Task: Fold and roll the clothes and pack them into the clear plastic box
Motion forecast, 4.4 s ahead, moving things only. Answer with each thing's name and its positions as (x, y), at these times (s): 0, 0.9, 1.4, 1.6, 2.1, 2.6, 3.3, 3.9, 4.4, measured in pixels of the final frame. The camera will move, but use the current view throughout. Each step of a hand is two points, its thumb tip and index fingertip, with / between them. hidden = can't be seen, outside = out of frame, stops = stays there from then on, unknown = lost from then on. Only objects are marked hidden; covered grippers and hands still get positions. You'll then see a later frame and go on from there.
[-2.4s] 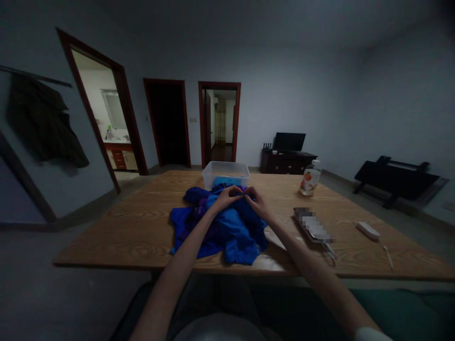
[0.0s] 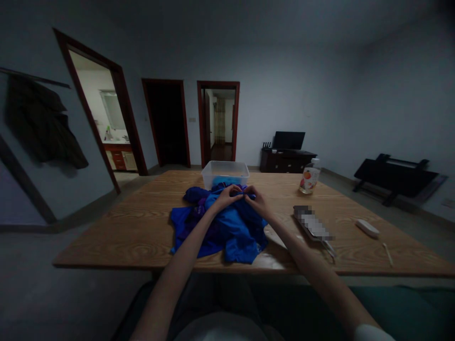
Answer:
left hand: (243, 195)/(241, 192) (243, 195)/(243, 191) (243, 194)/(242, 192) (243, 195)/(242, 192) (243, 196)/(242, 192) (241, 190)/(242, 191) (236, 186)/(242, 188) (243, 195)/(241, 189) (242, 194)/(240, 193)

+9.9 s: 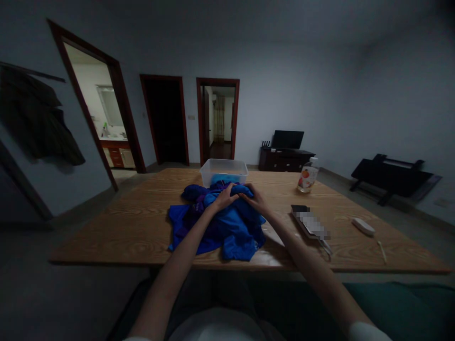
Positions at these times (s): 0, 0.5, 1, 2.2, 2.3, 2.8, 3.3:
left hand: (240, 195)/(239, 186) (239, 188)/(240, 186) (241, 191)/(240, 184) (236, 192)/(238, 186) (236, 194)/(237, 185) (240, 194)/(238, 184) (232, 181)/(233, 177)
right hand: (242, 194)/(242, 187) (243, 193)/(243, 184) (245, 191)/(243, 185) (248, 188)/(248, 184) stops

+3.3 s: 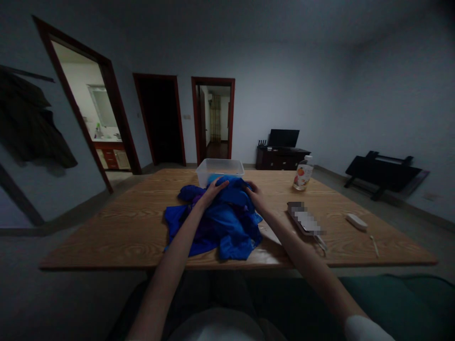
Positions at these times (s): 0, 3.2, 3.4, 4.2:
blue T-shirt with white print: (229, 216) (219, 200) (219, 209) (216, 211)
left hand: (228, 181)/(229, 178) (199, 172)/(195, 164) (199, 186)/(199, 179) (167, 206)/(166, 205)
right hand: (244, 187)/(243, 184) (235, 158)/(236, 159) (230, 192)/(229, 194) (265, 188)/(260, 186)

